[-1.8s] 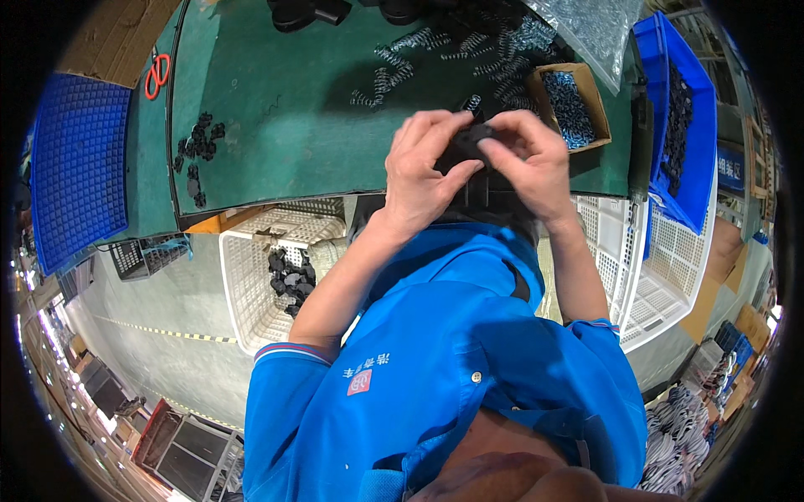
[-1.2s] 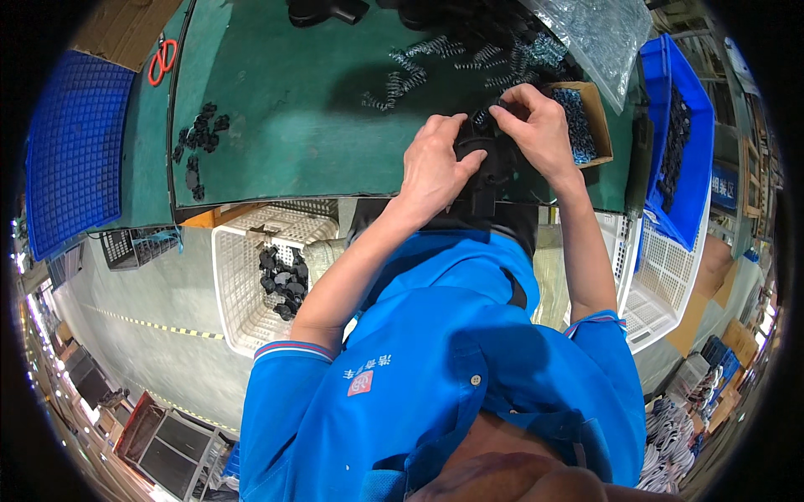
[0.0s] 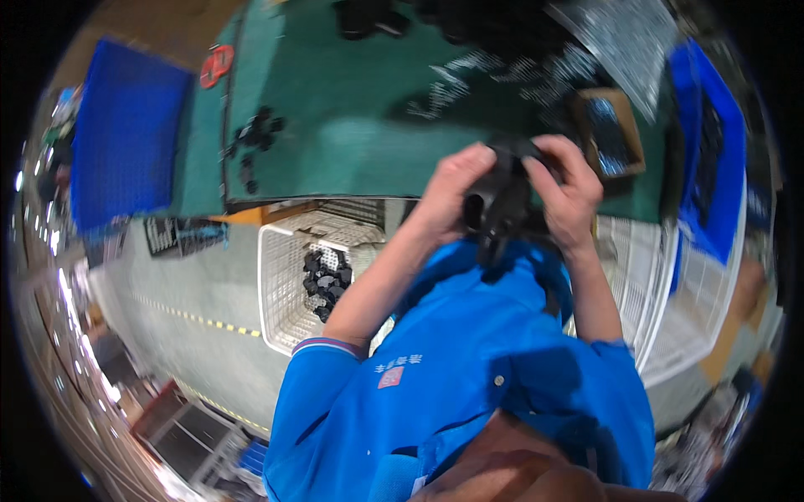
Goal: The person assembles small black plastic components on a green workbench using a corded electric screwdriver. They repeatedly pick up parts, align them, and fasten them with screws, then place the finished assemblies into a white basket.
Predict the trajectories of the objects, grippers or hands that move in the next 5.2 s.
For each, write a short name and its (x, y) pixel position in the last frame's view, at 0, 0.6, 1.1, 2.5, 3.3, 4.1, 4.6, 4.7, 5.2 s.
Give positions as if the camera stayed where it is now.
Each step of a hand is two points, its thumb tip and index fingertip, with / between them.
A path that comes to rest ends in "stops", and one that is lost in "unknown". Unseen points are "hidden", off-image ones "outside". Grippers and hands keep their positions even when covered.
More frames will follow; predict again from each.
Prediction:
black plastic housing: (502, 201) (490, 173) (485, 169) (467, 165) (466, 170) (468, 165) hidden hidden hidden
corded electric screwdriver: (672, 163) (672, 163) (672, 163) (662, 128) (619, 114) (671, 133) (671, 178) stops
small black plastic cap: (528, 151) (520, 161) (509, 161) (517, 156) hidden hidden hidden hidden hidden
small blue screw: hidden hidden hidden (548, 161) (516, 148) hidden hidden hidden hidden
left hand: (488, 153)/(509, 152) (504, 170)/(508, 134) (495, 170)/(492, 147) (505, 166)/(501, 149) (507, 166)/(501, 150) (474, 171)/(484, 141) (350, 197)/(338, 170) (409, 106)/(391, 95) (459, 25)/(456, 31)
right hand: (528, 164)/(535, 150) (517, 172)/(520, 158) (515, 162)/(510, 155) (639, 124)/(650, 82) (546, 125)/(569, 74) (664, 165)/(678, 156) (609, 147)/(610, 148) (612, 147)/(611, 148) (629, 152)/(630, 148)

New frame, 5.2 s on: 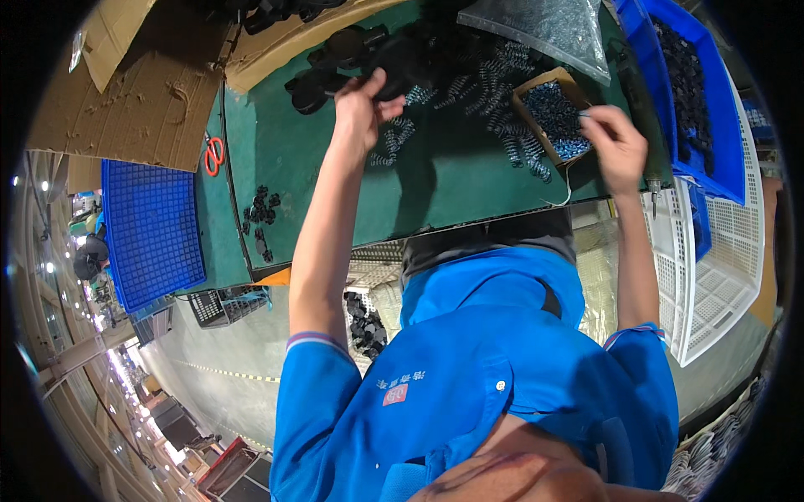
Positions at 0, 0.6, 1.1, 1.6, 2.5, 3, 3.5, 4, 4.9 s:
black plastic housing: (396, 69) (470, 178) stops
metal coil spring: hidden hidden hidden (424, 111) (434, 148) (455, 168) (476, 186) (491, 189) (459, 124)
small blue screw: (583, 115) hidden hidden hidden (642, 222) (642, 222) (648, 220) (645, 204) (645, 204)
left hand: (383, 71)/(386, 75) (428, 105)/(426, 94) (424, 98)/(415, 93) (416, 105)/(422, 101) (418, 136)/(427, 131) (438, 155)/(442, 151) (466, 174)/(466, 167) (481, 177)/(481, 173) (464, 134)/(455, 125)
right hand: (587, 121)/(586, 117) (659, 205)/(656, 205) (652, 223)/(650, 222) (656, 223)/(654, 222) (646, 225)/(640, 222) (646, 224)/(639, 222) (649, 221)/(644, 220) (662, 195)/(671, 175) (440, 77)/(449, 66)

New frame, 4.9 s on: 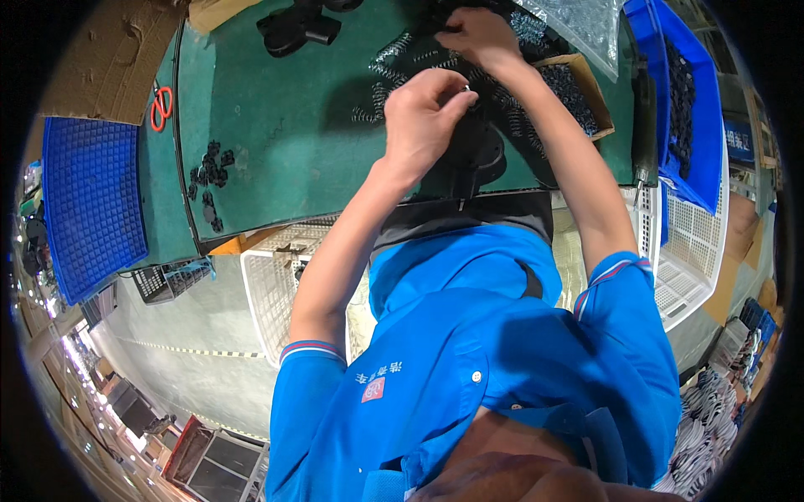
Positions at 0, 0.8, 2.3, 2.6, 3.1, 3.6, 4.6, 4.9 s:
black plastic housing: (475, 153) (475, 153) (454, 181) (448, 160) (441, 168) (443, 166) (448, 196) (449, 153)
small black plastic cap: hidden (481, 100) (485, 150) (475, 146) (480, 156) (473, 155) (485, 173) (483, 144)
left hand: (470, 99)/(461, 88) (467, 112)/(459, 99) (458, 155)/(458, 124) (459, 157)/(450, 122) (465, 171)/(465, 138) (462, 166)/(459, 137) (461, 169)/(464, 170) (463, 155)/(464, 134)
right hand: (444, 35)/(454, 26) (486, 114)/(484, 93) (483, 165)/(489, 144) (478, 156)/(474, 138) (486, 161)/(476, 146) (473, 159)/(476, 146) (479, 182)/(493, 172) (479, 151)/(491, 144)

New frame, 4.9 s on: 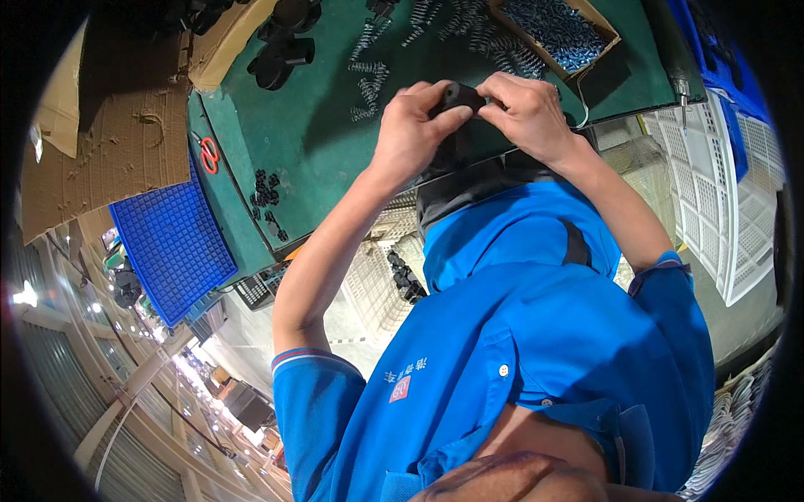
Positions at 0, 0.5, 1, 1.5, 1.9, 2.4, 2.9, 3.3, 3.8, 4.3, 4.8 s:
black plastic housing: (452, 119) (433, 121) (439, 111) (446, 110) (447, 108) (447, 110) (448, 112) (446, 113) (442, 114) hidden hidden
corded electric screwdriver: (671, 44) (671, 44) (680, 23) outside outside outside outside (513, 5) (686, 6) (664, 23) (664, 23)
small black plastic cap: (481, 100) (486, 108) (492, 98) (500, 96) (500, 92) (501, 94) (502, 94) (499, 97) (492, 97) hidden hidden
small blue screw: (685, 124) (681, 137) (678, 147) (445, 110) (433, 113) (454, 107) (450, 103) (453, 104) hidden hidden hidden
left hand: (464, 118)/(461, 95) (476, 123)/(470, 92) (484, 113)/(477, 90) (492, 112)/(483, 87) (492, 110)/(483, 86) (493, 112)/(483, 87) (495, 111)/(484, 87) (491, 108)/(481, 95) (485, 114)/(477, 89) (349, 279)/(347, 277) (271, 57)/(272, 68)
right hand: (480, 109)/(489, 97) (599, 47)/(605, 25) (669, 31)/(665, 21) outside (457, 20)/outside (463, 16)/outside (485, 52)/outside (464, 65)/(443, 3) outside (579, 20)/(577, 2) (570, 33)/(576, 29)

